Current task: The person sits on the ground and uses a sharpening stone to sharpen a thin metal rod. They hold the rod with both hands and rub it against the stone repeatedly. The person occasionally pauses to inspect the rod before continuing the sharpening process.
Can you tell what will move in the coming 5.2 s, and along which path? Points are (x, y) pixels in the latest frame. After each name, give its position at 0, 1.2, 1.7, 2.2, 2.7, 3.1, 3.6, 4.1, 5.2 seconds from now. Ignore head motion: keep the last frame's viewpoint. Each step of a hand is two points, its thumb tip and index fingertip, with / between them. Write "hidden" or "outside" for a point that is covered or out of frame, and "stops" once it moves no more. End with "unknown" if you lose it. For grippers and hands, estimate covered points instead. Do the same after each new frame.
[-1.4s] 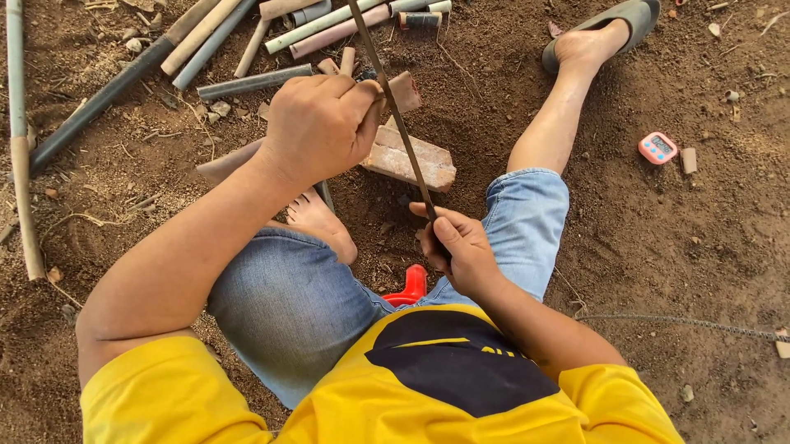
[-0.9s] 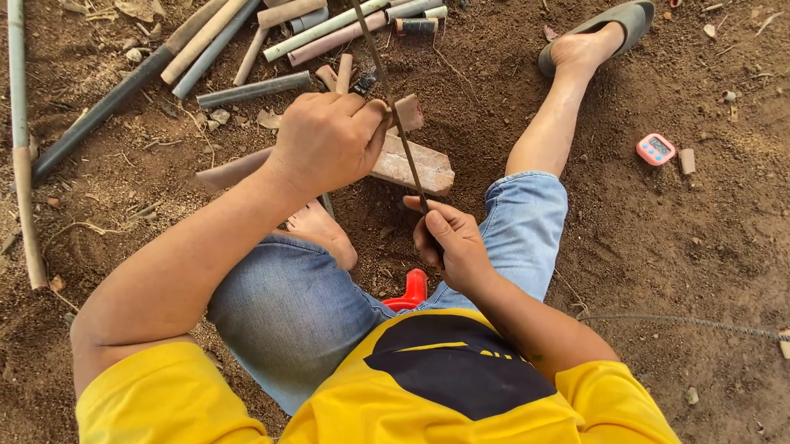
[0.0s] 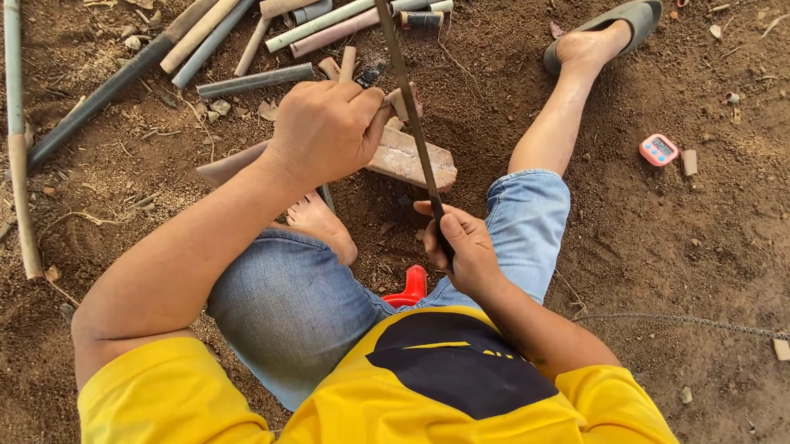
thin metal hacksaw blade: (413, 121) (399, 122) (400, 124) (408, 123) (396, 148) (389, 153) (389, 154) (398, 152) (393, 145)
brownish plastic pipe with flared end: (390, 104) (385, 105) (388, 112) (402, 124) (382, 111) (373, 112) (378, 119) (389, 128) (380, 121)
left hand: (393, 105)/(374, 105) (378, 113)/(364, 122) (382, 118)/(366, 126) (392, 127)/(376, 132) (374, 109)/(358, 119) (365, 107)/(343, 122) (364, 118)/(346, 127) (377, 125)/(358, 135) (374, 115)/(352, 125)
right hand: (444, 216)/(417, 205) (440, 219)/(416, 212) (438, 220)/(415, 211) (439, 215)/(415, 206) (427, 224)/(403, 221) (422, 224)/(399, 219) (419, 226)/(397, 219) (421, 218)/(398, 210) (422, 215)/(402, 201)

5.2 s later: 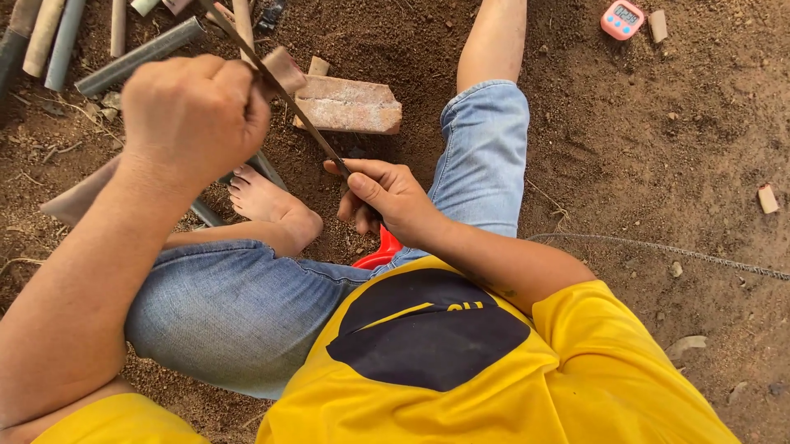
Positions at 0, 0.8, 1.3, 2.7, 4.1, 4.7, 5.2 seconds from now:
thin metal hacksaw blade: (293, 105) (298, 102) (301, 94) (316, 65) (290, 70) (296, 63) (295, 66)
brownish plastic pipe with flared end: (267, 79) (274, 77) (270, 74) (299, 89) (283, 91) (276, 76) (251, 53)
left hand: (255, 75)/(236, 93) (259, 79)/(240, 96) (254, 75)/(240, 96) (281, 93)/(267, 108) (274, 86)/(295, 118) (284, 104)/(255, 98) (270, 67)/(233, 58)
right hand: (351, 179)/(328, 167) (348, 171)/(326, 157) (361, 179)/(342, 164) (369, 163)/(347, 155) (364, 165)/(340, 156) (368, 179)/(352, 161) (375, 170)/(349, 167)

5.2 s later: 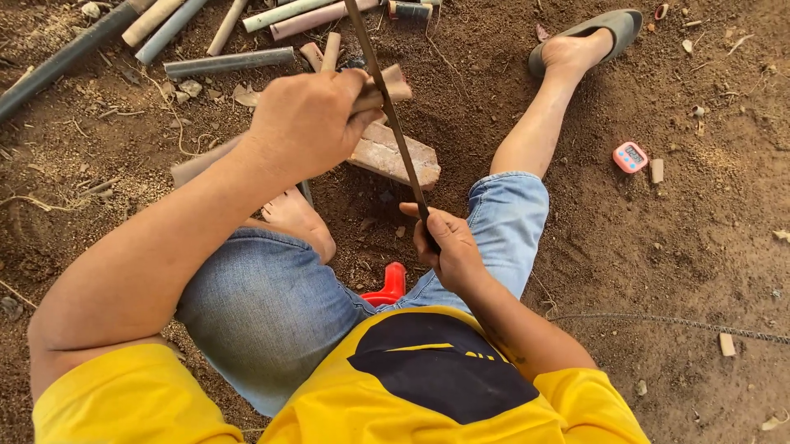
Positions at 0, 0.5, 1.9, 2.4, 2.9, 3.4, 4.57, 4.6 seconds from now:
thin metal hacksaw blade: (391, 113) (398, 112) (397, 123) (402, 116) (396, 124) (381, 124) stops
brownish plastic pipe with flared end: (370, 95) (386, 110) (376, 91) (384, 98) (375, 93) (361, 90) (370, 116) (373, 118)
left hand: (382, 110)/(352, 94) (393, 120)/(357, 122) (382, 103)/(361, 90) (397, 116)/(372, 99) (384, 104)/(356, 100) (373, 101)/(343, 103) (386, 129)/(356, 116) (390, 134)/(360, 118)

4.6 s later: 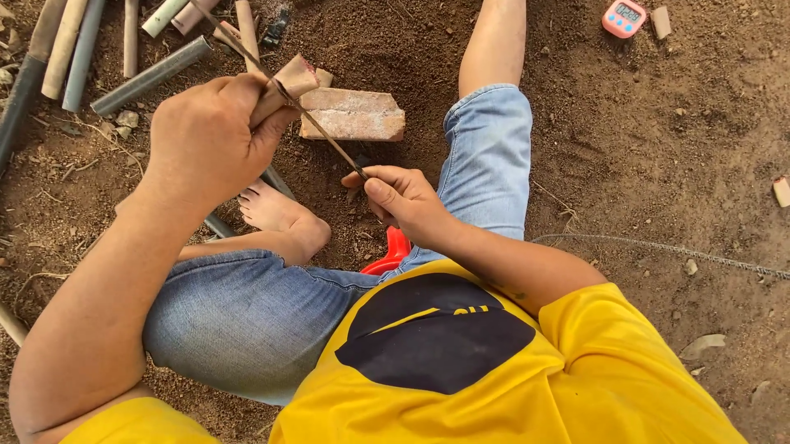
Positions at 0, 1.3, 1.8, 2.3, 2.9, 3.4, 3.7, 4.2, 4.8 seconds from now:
thin metal hacksaw blade: (294, 102) (297, 91) (298, 91) (310, 91) (302, 98) (294, 103) stops
brownish plastic pipe with flared end: (272, 96) (258, 80) (265, 83) (280, 91) (247, 66) (267, 93) (249, 73) (267, 92) (248, 73)
left hand: (297, 107)/(261, 101) (271, 87)/(255, 94) (285, 99)/(263, 97) (295, 105)/(272, 92) (260, 73)/(241, 76) (285, 98)/(251, 99) (264, 81)/(233, 91) (293, 105)/(254, 111) (264, 81)/(238, 89)
right hand: (367, 184)/(345, 183) (378, 181)/(356, 183) (375, 178)/(353, 179) (372, 167)/(351, 166) (379, 187)/(358, 191) (374, 188)/(356, 192) (372, 187)/(352, 190) (366, 179)/(345, 184) (373, 187)/(353, 194)

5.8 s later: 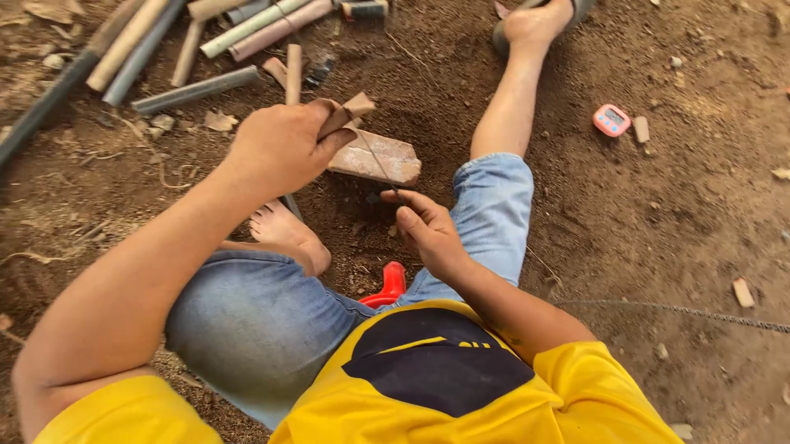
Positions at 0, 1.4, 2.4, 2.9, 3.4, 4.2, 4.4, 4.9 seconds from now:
thin metal hacksaw blade: (357, 128) (355, 120) (340, 127) (349, 130) (349, 123) (348, 123) (350, 127) (353, 128)
brownish plastic pipe with flared end: (337, 117) (335, 117) (308, 105) (331, 125) (331, 120) (327, 116) (331, 123) (341, 130)
left hand: (354, 129)/(325, 136) (340, 136)/(326, 139) (318, 122)/(298, 130) (340, 142)/(318, 149) (336, 135)/(319, 142) (333, 133)/(321, 138) (337, 137)/(331, 151) (337, 146)/(326, 147)
right hand: (401, 208)/(385, 193) (411, 217)/(402, 185) (398, 220)/(390, 187) (399, 213)/(389, 183) (402, 211)/(392, 180) (401, 211)/(390, 179) (401, 211)/(392, 180) (392, 219)/(377, 203)

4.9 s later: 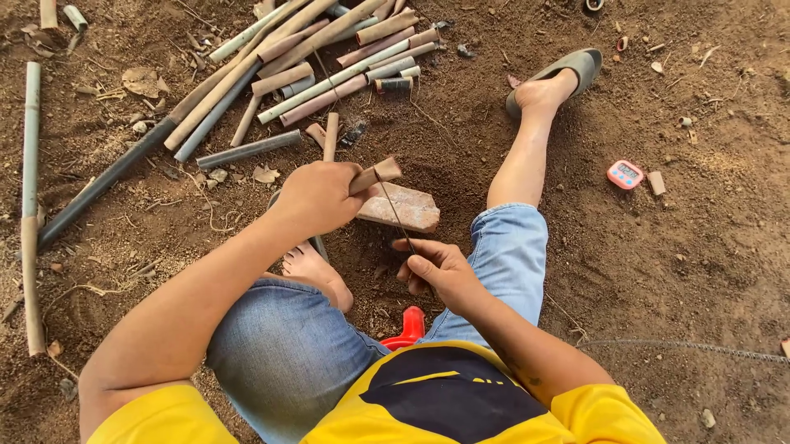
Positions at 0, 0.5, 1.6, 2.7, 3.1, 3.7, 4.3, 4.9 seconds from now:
brownish plastic pipe with flared end: (367, 179) (353, 171) (352, 164) (363, 179) (369, 188) (354, 167) (354, 165) (364, 177)
left hand: (363, 192)/(354, 193) (356, 180)/(344, 192) (354, 174)/(348, 182) (362, 190)/(355, 197) (367, 201)/(353, 203) (360, 179)/(349, 183) (360, 173)/(348, 182) (365, 188)/(355, 187)
right hand: (410, 258)/(397, 243) (409, 280)/(400, 272) (407, 284)/(397, 275) (407, 281)/(396, 273) (411, 274)/(400, 266) (407, 284)/(396, 274) (407, 279)/(395, 270) (408, 269)/(397, 261)

